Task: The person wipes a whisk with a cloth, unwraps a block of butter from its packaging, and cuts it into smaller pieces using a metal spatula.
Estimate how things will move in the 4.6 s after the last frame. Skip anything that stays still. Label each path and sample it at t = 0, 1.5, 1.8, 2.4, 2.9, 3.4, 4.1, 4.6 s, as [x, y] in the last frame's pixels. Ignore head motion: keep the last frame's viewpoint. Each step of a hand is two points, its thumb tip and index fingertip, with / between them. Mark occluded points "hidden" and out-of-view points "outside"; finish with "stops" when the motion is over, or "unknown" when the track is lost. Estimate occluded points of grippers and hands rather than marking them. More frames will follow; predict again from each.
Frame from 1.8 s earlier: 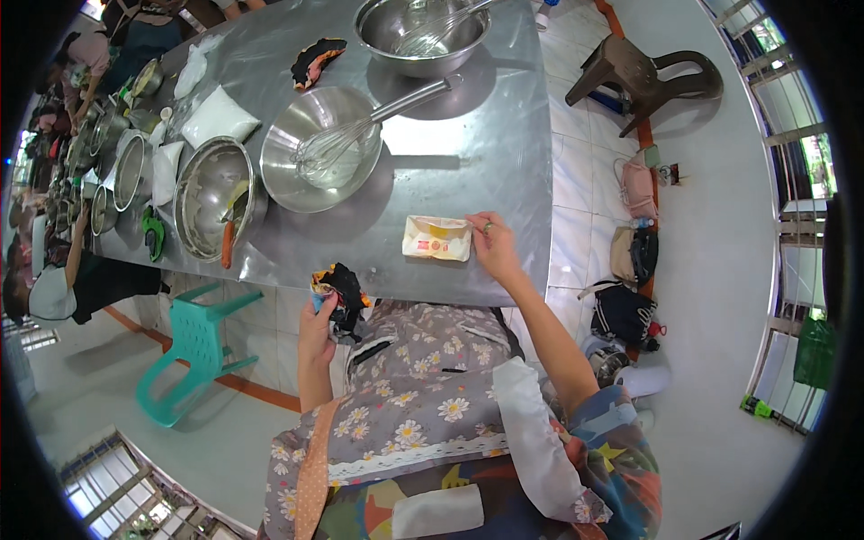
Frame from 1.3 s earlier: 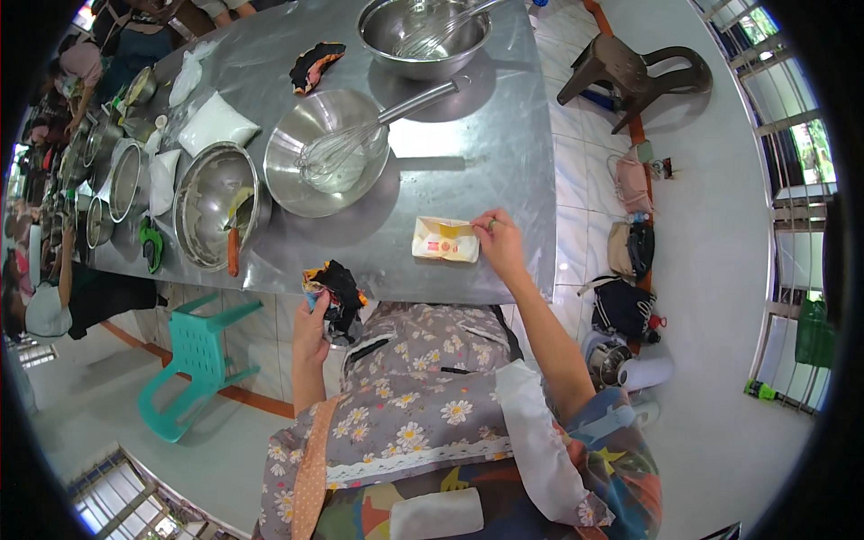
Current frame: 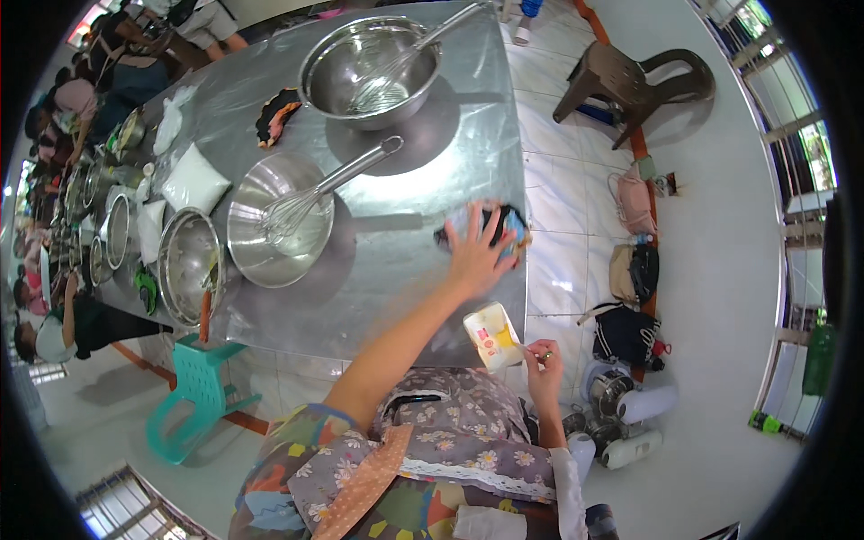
multicolored black, blue and white rag: [491, 234] [359, 308] [422, 238] [423, 307] [306, 305] [405, 341] [398, 336] [490, 184]
butter block with paper wrapper: [494, 336] [499, 333] [505, 337] [517, 337] [473, 296] [412, 260] [399, 258] [399, 258]
left hand: [509, 261]/[509, 231] [372, 329]/[375, 299] [433, 264]/[447, 233] [434, 332]/[444, 298] [330, 323]/[319, 293] [424, 364]/[424, 334] [414, 359]/[406, 326] [511, 208]/[510, 176]
right hand: [529, 352]/[529, 351] [538, 344]/[538, 343] [538, 356]/[537, 356] [553, 343]/[553, 344] [518, 282]/[518, 284] [452, 224]/[453, 225] [583, 296]/[581, 286] [610, 363]/[607, 356]

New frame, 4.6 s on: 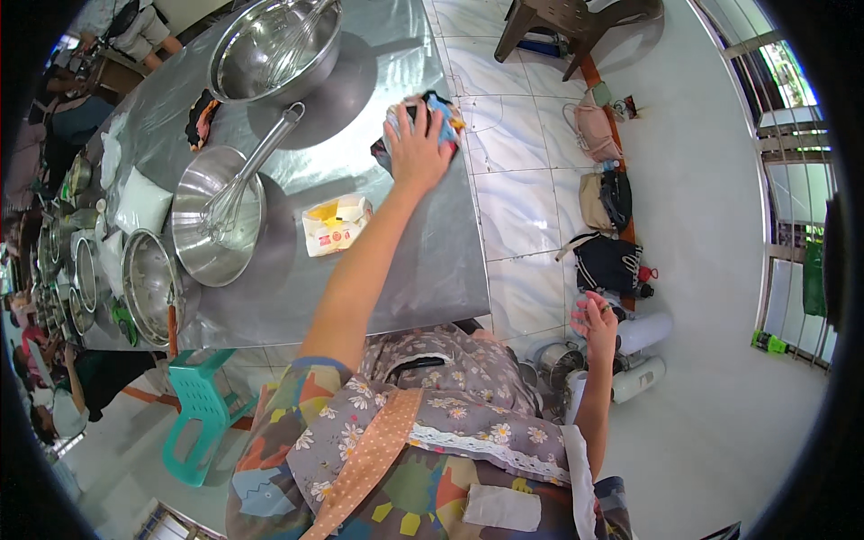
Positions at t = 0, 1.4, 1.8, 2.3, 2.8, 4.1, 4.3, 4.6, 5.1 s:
multicolored black, blue and white rag: [424, 131] [218, 305] stops
butter block with paper wrapper: [336, 224] [336, 224] [335, 224] [336, 226] [333, 254] [344, 248] [349, 246] [363, 243] [373, 241]
left hand: [452, 152]/[446, 120] [251, 315]/[241, 296] [322, 269]/[316, 262] [335, 234]/[328, 233] [335, 279]/[332, 277] [357, 201]/[354, 200] [359, 198]/[356, 197] [355, 195]/[352, 195] [369, 192]/[372, 181]
right hand: [589, 302]/[586, 295] [419, 235]/[418, 221] [382, 225]/[388, 214] [376, 224]/[380, 221] [390, 264]/[392, 260] [368, 265]/[392, 263] [382, 261]/[394, 261] [424, 264]/[431, 268] [444, 254]/[457, 251]

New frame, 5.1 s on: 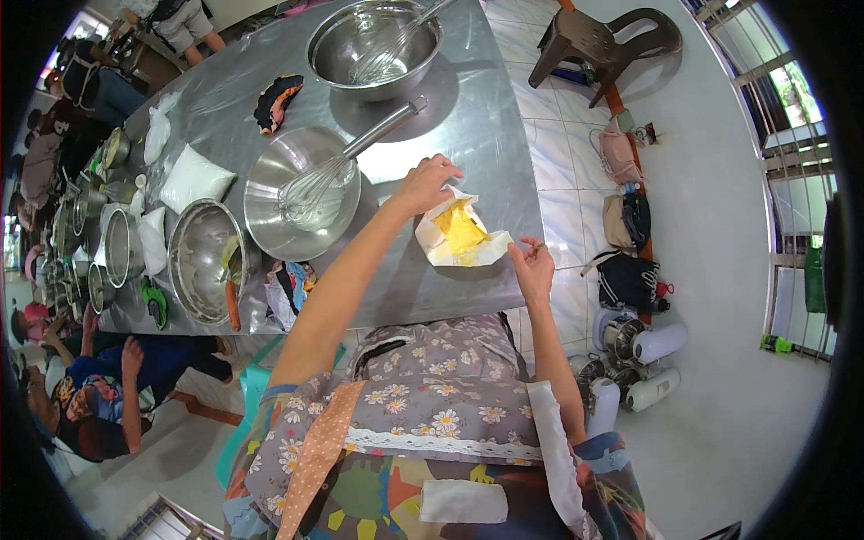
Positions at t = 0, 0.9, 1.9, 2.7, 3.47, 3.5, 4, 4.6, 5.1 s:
butter block with paper wrapper: [459, 229] [462, 226] [461, 224] [455, 235] [453, 235] [454, 236] [457, 234] [431, 252] [431, 252]
metal spatula with wooden handle: [229, 282] [229, 282] [229, 282] [229, 282] [229, 282] [229, 282] [229, 282] [229, 282] [219, 262]
left hand: [449, 190]/[451, 181] [439, 182]/[435, 181] [410, 221]/[411, 219] [391, 223]/[392, 221] [388, 229]/[382, 216] [388, 229]/[381, 216] [393, 221]/[387, 217] [289, 353]/[288, 335] [311, 300]/[299, 296]
right hand: [512, 248]/[520, 247] [520, 256]/[521, 260] [456, 263]/[461, 262] [468, 298]/[469, 294] [461, 300]/[465, 291] [461, 300]/[465, 292] [463, 307]/[463, 305] [248, 333]/[246, 304] [245, 259]/[244, 247]

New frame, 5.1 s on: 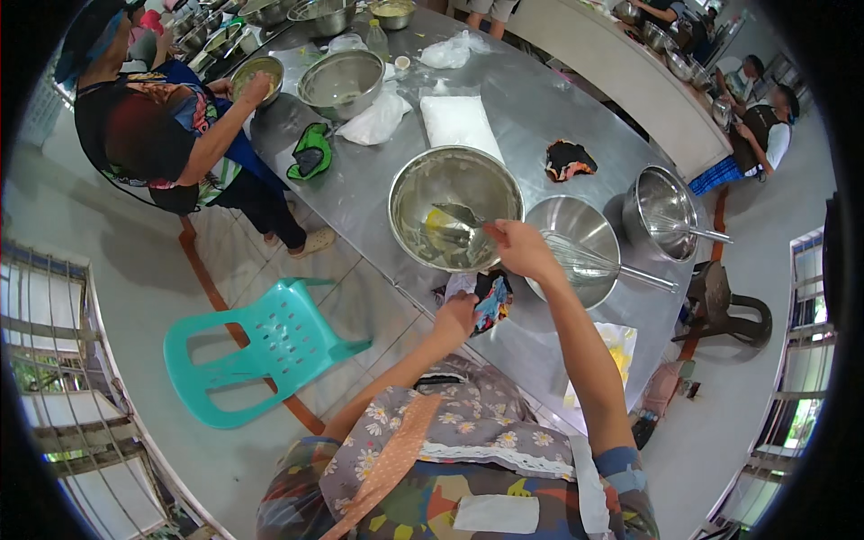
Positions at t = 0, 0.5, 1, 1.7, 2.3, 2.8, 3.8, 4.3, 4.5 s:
multicolored black, blue and white rag: [479, 298] [469, 313] [413, 297] [442, 205] [468, 235] [380, 164] [446, 167] [436, 174] [410, 172]
metal spatula with wooden handle: [479, 224] [512, 251] [511, 252] [495, 269] [468, 320] [509, 309] [479, 267] [483, 279] [500, 255]
left hand: [480, 314]/[473, 302] [473, 303]/[469, 294] [380, 291]/[388, 275] [452, 207]/[423, 197] [479, 252]/[465, 197] [382, 140]/[380, 140] [459, 149]/[425, 144] [440, 161]/[416, 158] [412, 163]/[394, 161]
right hand: [503, 249]/[504, 237] [513, 290]/[520, 271] [525, 303]/[515, 292] [511, 339]/[510, 310] [516, 377]/[512, 352] [537, 380]/[536, 354] [481, 334]/[493, 304] [485, 346]/[499, 309] [498, 341]/[514, 300]

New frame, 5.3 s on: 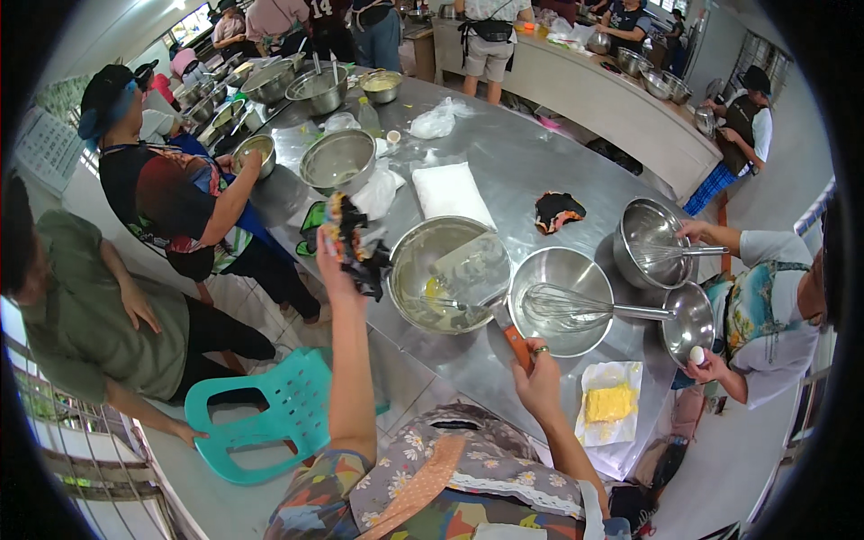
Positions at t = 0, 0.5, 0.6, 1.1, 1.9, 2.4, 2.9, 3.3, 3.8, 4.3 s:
multicolored black, blue and white rag: [354, 244] [463, 232] [467, 231] [442, 249] [497, 381] [499, 371] [498, 368] stops
metal spatula with wooden handle: [498, 308] [482, 319] [483, 318] [498, 314] [653, 400] [669, 453] [676, 443] [663, 448] [651, 407] [650, 402]
left hand: [332, 230]/[348, 221] [468, 222]/[441, 222] [472, 225]/[447, 228] [445, 243]/[431, 242] [500, 386]/[505, 372] [501, 387]/[514, 372] [508, 402]/[514, 395] [504, 410]/[509, 400] [494, 414]/[498, 395] [494, 418]/[498, 396]
right hand: [516, 361]/[527, 345] [503, 360]/[511, 337] [501, 359]/[510, 337] [515, 364]/[525, 343] [606, 427]/[614, 434] [626, 497]/[655, 477] [678, 487]/[688, 476] [688, 451]/[695, 445] [668, 429]/[677, 418] [666, 420]/[674, 408]

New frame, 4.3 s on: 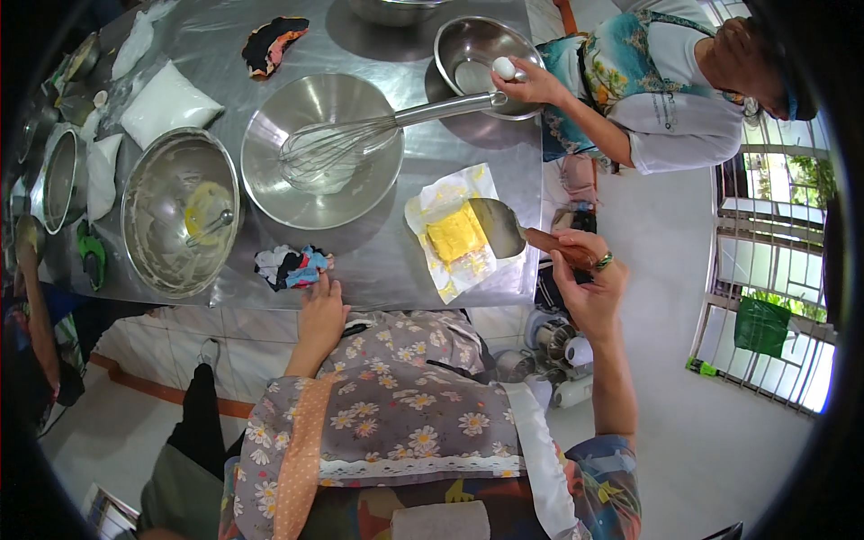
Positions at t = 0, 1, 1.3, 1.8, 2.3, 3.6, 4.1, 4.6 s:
metal spatula with wooden handle: [521, 235] [504, 236] [496, 233] [498, 240] [506, 273] [506, 251] stops
right hand: [559, 254]/[566, 237] [542, 259]/[553, 250] [533, 255]/[544, 247] [531, 270]/[542, 259] [526, 340]/[533, 324] [525, 301]/[535, 285] stops

